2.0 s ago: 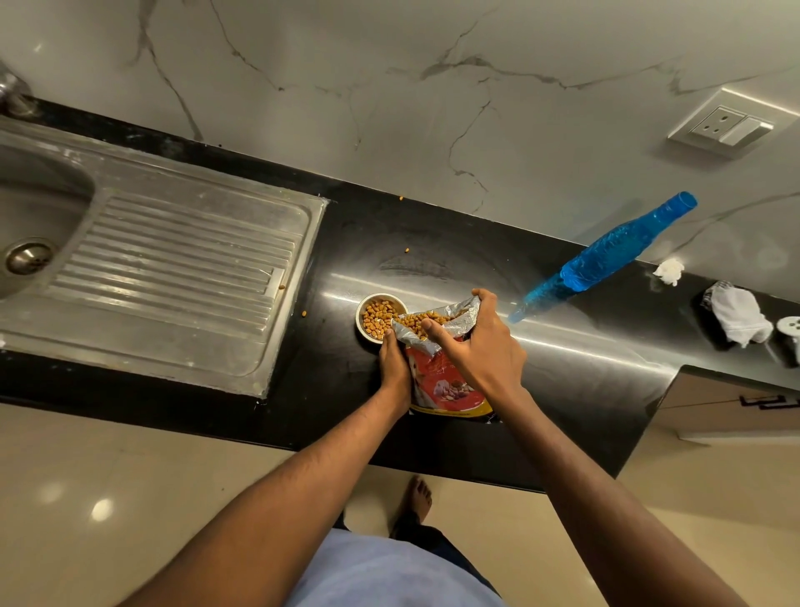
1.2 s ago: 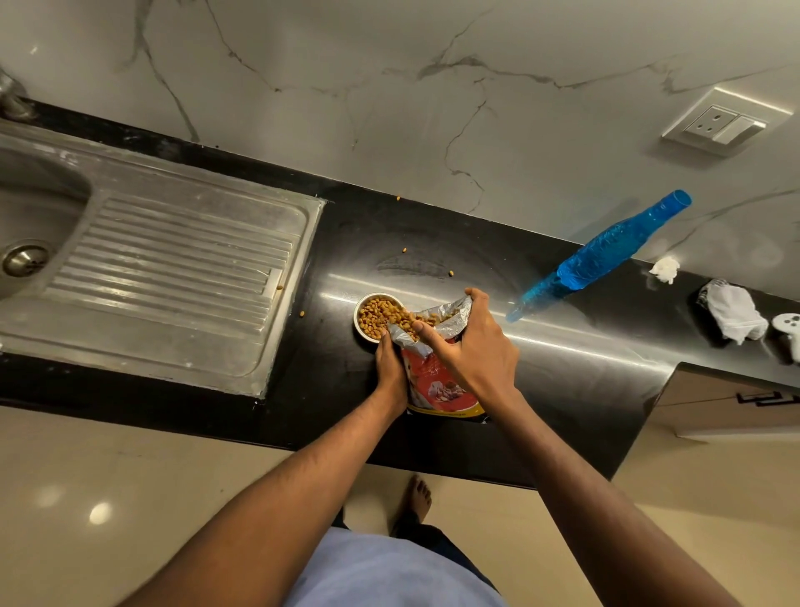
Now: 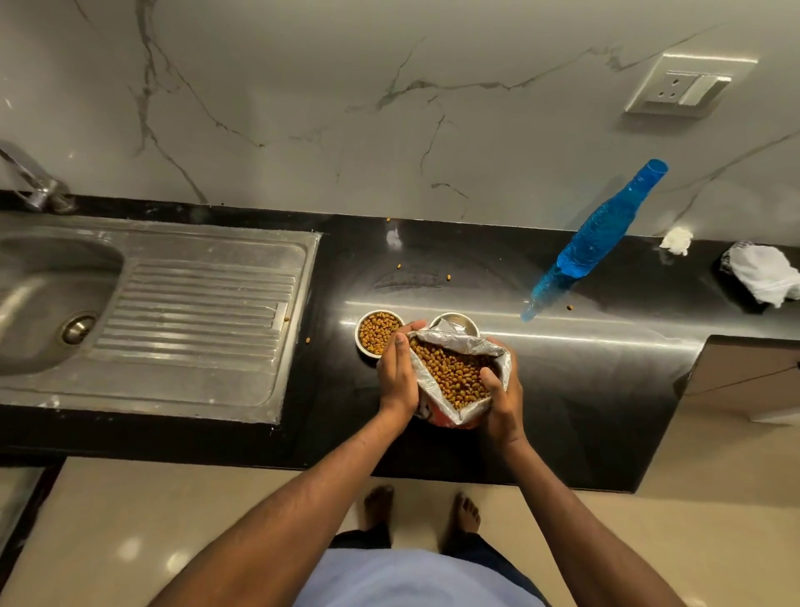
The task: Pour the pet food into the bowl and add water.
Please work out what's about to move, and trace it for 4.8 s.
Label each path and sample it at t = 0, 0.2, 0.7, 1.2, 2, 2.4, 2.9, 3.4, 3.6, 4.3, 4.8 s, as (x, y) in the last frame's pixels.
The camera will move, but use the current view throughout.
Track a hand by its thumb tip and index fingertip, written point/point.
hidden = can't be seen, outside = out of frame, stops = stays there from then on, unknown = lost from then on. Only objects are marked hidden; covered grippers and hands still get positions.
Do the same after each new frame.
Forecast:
red pet food bag: (455, 378) (451, 377) (448, 374) (458, 342) (462, 231) stops
blue plastic bottle: (608, 224) (608, 224) (608, 224) (608, 224) (608, 224) (608, 224) (602, 232) (572, 310) (560, 332) (544, 354) (538, 352)
left hand: (400, 334)/(422, 330) (404, 332)/(425, 328) (416, 334)/(408, 343) (422, 292)/(417, 310) (434, 189)/(429, 200) (428, 295)/(426, 300) (437, 344)/(439, 358) (438, 347)/(440, 352) (439, 353)/(436, 351) (437, 352)/(432, 351) (434, 351)/(429, 349)
right hand: (480, 367)/(483, 350) (491, 360)/(491, 359) (502, 346)/(497, 374) (518, 303)/(502, 323) (530, 198)/(523, 210) (626, 193)/(665, 191) (603, 191)/(606, 200) (526, 295)/(533, 283) (511, 319)/(520, 307) (495, 341)/(504, 328) (496, 345)/(505, 332)

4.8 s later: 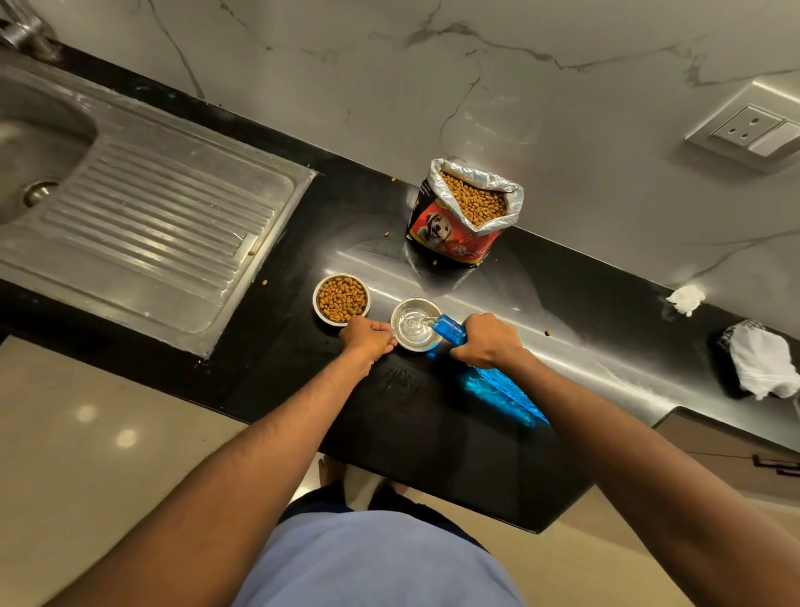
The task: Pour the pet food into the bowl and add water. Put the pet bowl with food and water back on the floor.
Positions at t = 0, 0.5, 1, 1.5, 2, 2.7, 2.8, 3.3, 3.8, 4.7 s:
small steel bowl: (341, 299) (341, 299) (341, 299) (341, 299) (341, 299) (340, 295) (340, 296) (337, 300) (331, 315) (159, 496)
small steel bowl: (416, 324) (416, 324) (416, 324) (416, 324) (416, 324) (416, 324) (418, 325) (416, 324) (411, 327) (263, 419)
blue plastic bottle: (495, 369) (497, 369) (506, 357) (544, 269) (553, 220) stops
left hand: (389, 335)/(387, 331) (388, 336)/(386, 332) (384, 335)/(384, 335) (354, 336)/(353, 338) (332, 324)/(327, 330) (332, 315)/(323, 319) (333, 315)/(323, 319) (326, 320)/(319, 322) (315, 334)/(308, 335) (152, 541)/(150, 543)
right hand: (453, 349)/(468, 339) (460, 349)/(474, 338) (461, 326)/(473, 323) (564, 224)/(570, 230) (585, 167)/(590, 178) (449, 338)/(444, 342) (443, 338)/(440, 342) (431, 341)/(438, 343) (426, 347)/(432, 348) (292, 429)/(298, 424)

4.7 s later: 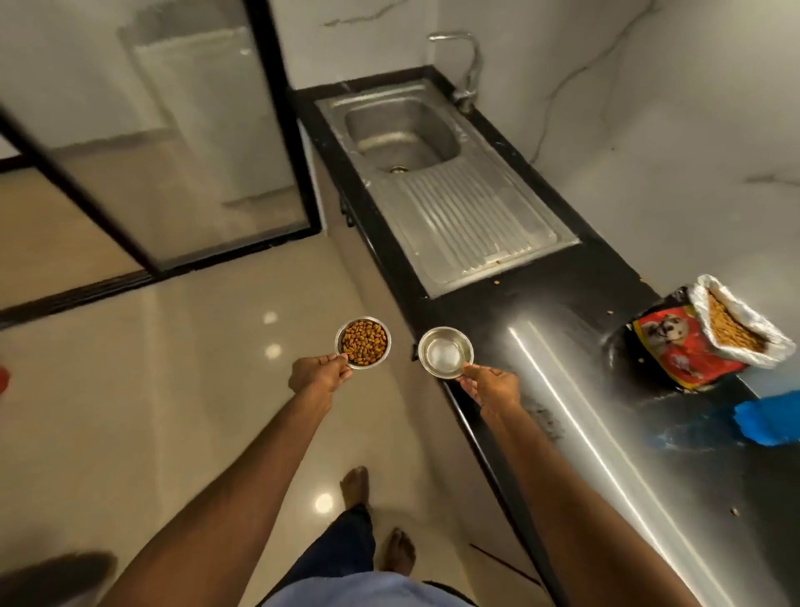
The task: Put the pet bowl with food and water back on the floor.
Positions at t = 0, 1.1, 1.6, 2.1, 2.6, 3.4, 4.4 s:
small steel bowl: (364, 343) outside outside outside outside outside (58, 242)
small steel bowl: (445, 352) (128, 335) (24, 284) outside outside outside (87, 229)
left hand: (348, 359)/(340, 363) outside outside outside outside outside (46, 246)/(46, 250)
right hand: (461, 370)/(465, 372) (134, 340)/(150, 340) (33, 282)/(45, 283) outside outside outside (90, 234)/(93, 234)

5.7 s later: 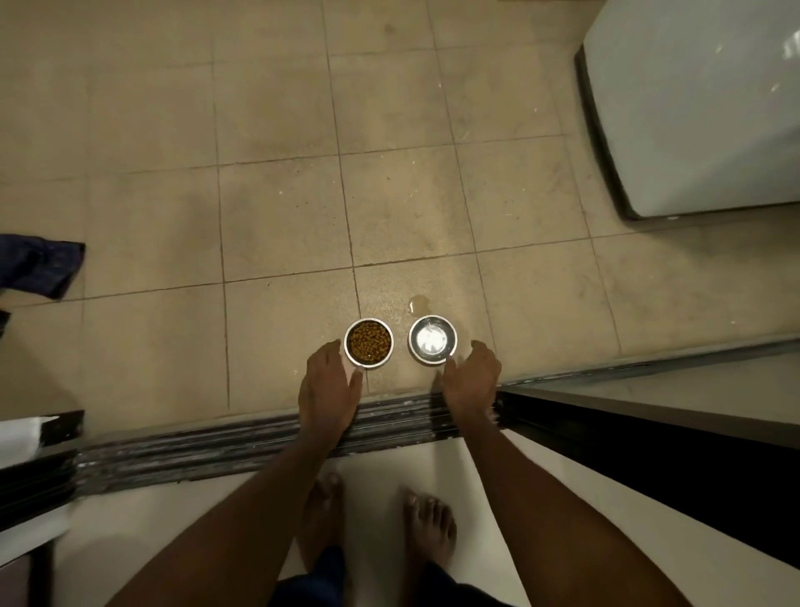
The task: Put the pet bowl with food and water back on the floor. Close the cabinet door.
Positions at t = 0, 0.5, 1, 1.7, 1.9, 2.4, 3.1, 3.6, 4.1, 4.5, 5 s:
left hand: (358, 369)/(334, 345) (295, 232)/(131, 36) unknown
right hand: (452, 360)/(477, 348) (402, 213)/(509, 35) unknown

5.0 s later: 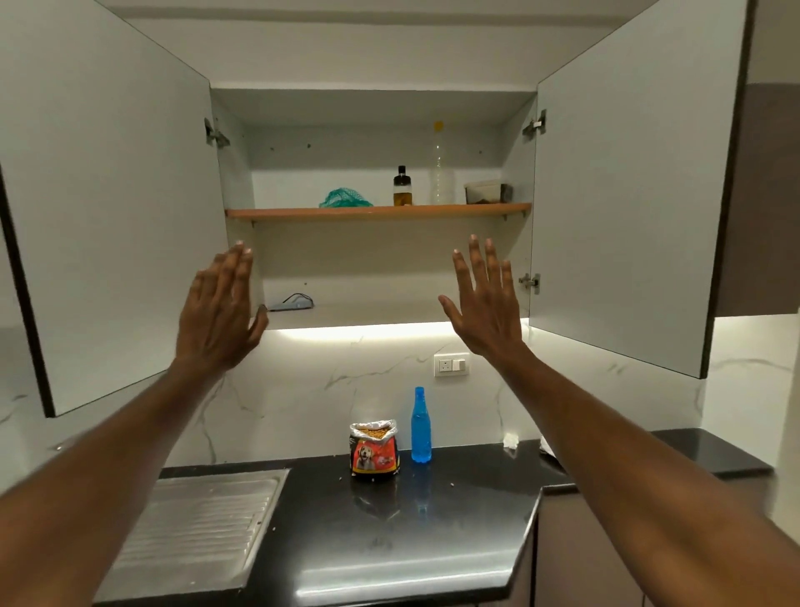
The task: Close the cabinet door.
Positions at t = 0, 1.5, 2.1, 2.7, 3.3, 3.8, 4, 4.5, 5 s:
brown cabinet door with white inside: (631, 194) (631, 194) (604, 168) (479, 204) (467, 209) stops
brown cabinet door with white inside: (110, 200) (110, 200) (110, 200) (110, 200) (110, 200) (110, 200) (110, 200) (110, 200) (131, 189)
left hand: (261, 306)/(240, 251) (698, 287)/(745, 256) (667, 282)/(663, 268) (413, 283)/(430, 263) (397, 292)/(402, 264) (377, 286)/(379, 258) (334, 280)/(331, 247) (81, 292)/(27, 233) (70, 280)/(41, 287)
right hand: (442, 295)/(463, 247) (703, 295)/(751, 263) (633, 292)/(654, 282) (405, 308)/(427, 274) (385, 301)/(398, 269) (368, 297)/(382, 266) (322, 298)/(337, 263) (85, 337)/(104, 280) (77, 352)/(109, 294)

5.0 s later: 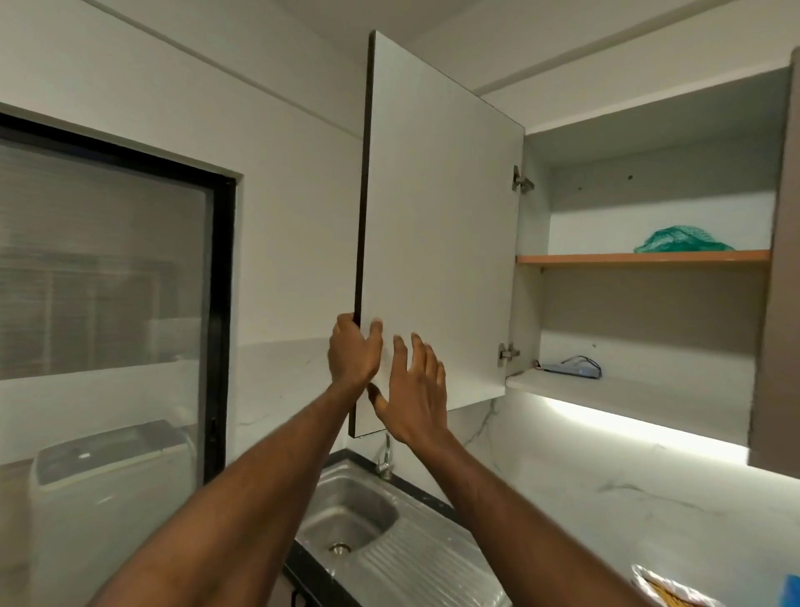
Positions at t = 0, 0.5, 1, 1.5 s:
brown cabinet door with white inside: (438, 238) (600, 229) (605, 258) (595, 276)
left hand: (375, 317)/(359, 320) (706, 352)/(685, 275) (770, 371)/(746, 317) (762, 371)/(744, 324)
right hand: (366, 382)/(398, 334) (688, 374)/(652, 359) (757, 398)/outside (754, 395)/outside

